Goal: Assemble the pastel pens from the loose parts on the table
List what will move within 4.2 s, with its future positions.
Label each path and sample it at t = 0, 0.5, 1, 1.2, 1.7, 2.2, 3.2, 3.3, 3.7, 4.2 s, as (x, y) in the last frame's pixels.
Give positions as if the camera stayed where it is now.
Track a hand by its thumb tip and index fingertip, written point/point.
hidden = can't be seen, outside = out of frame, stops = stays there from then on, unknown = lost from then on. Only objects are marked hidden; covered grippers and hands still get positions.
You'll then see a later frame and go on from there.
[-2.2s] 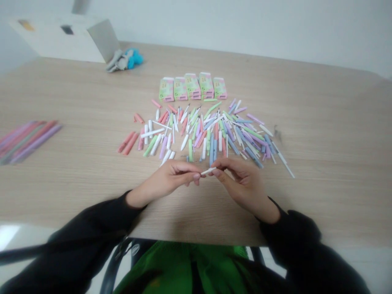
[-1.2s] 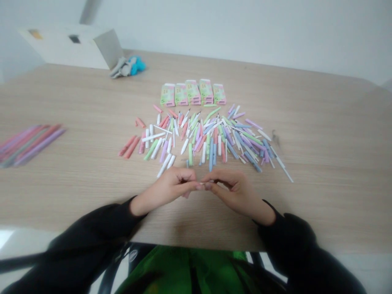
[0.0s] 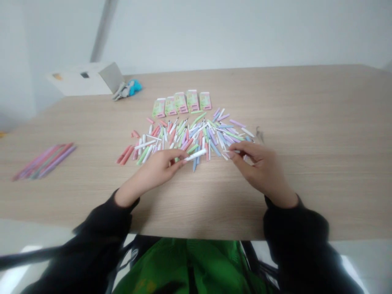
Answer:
small white pen tip: (232, 151) hidden hidden hidden hidden hidden (192, 153) (199, 153) (210, 158) (199, 156)
white pen barrel: (196, 154) (201, 166) (187, 148) (179, 149) (177, 145) (173, 152) (125, 139) (131, 143) (117, 147) (139, 162)
left hand: (186, 160)/(188, 159) (193, 172)/(195, 175) (184, 165)/(189, 167) (181, 162)/(185, 165) (177, 158)/(181, 164) (168, 149)/(166, 149) (117, 139)/(121, 139) (122, 142)/(126, 145) (120, 157)/(124, 159) (167, 161)/(159, 171)
right hand: (230, 154)/(226, 155) (217, 162)/(212, 167) (187, 149)/(185, 134) (184, 144)/(177, 140) (184, 147)/(180, 125) (184, 151)/(183, 151) (193, 154)/(189, 152) (199, 151)/(195, 151) (210, 157)/(207, 160) (201, 157)/(198, 157)

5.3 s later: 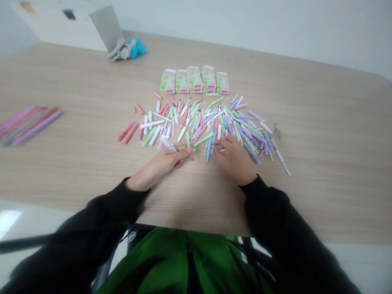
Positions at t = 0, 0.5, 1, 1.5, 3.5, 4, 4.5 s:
white pen barrel: (168, 144) (167, 148) (165, 147) (164, 145) (117, 127) (112, 132) (123, 132)
left hand: (193, 148)/(191, 160) (194, 151)/(193, 163) (194, 151)/(193, 163) (193, 150)/(192, 163) (139, 136)/(132, 148) (135, 137)/(114, 150) (138, 134)/(138, 147)
right hand: (213, 149)/(213, 147) (204, 150)/(204, 154) (207, 141)/(205, 143) (206, 152)/(208, 149) (221, 161)/(217, 163) (223, 162)/(220, 164) (229, 163)/(224, 163)

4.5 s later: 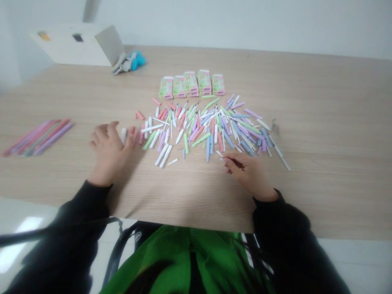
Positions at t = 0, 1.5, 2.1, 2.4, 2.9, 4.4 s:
pastel blue pen: (208, 148) (211, 130) (208, 138) (204, 139) hidden (165, 138)
left hand: (139, 138)/(140, 150) (202, 143)/(201, 144) (199, 147)/(200, 146) (198, 146)/(199, 143) unknown

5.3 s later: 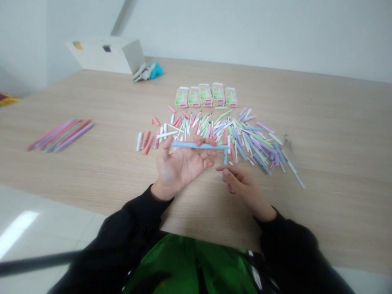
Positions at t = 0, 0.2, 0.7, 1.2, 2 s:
pastel blue pen: (200, 146) (217, 156) (237, 150) (228, 160) (233, 156)
left hand: (174, 126)/(199, 146) (197, 138)/(215, 154) (220, 162)/(225, 160) (220, 164)/(219, 178) (214, 151)/(233, 164)
right hand: (222, 170)/(219, 174) (228, 157)/(221, 171) (239, 143)/(232, 152) (237, 150)/(230, 157) (243, 148)/(237, 152)

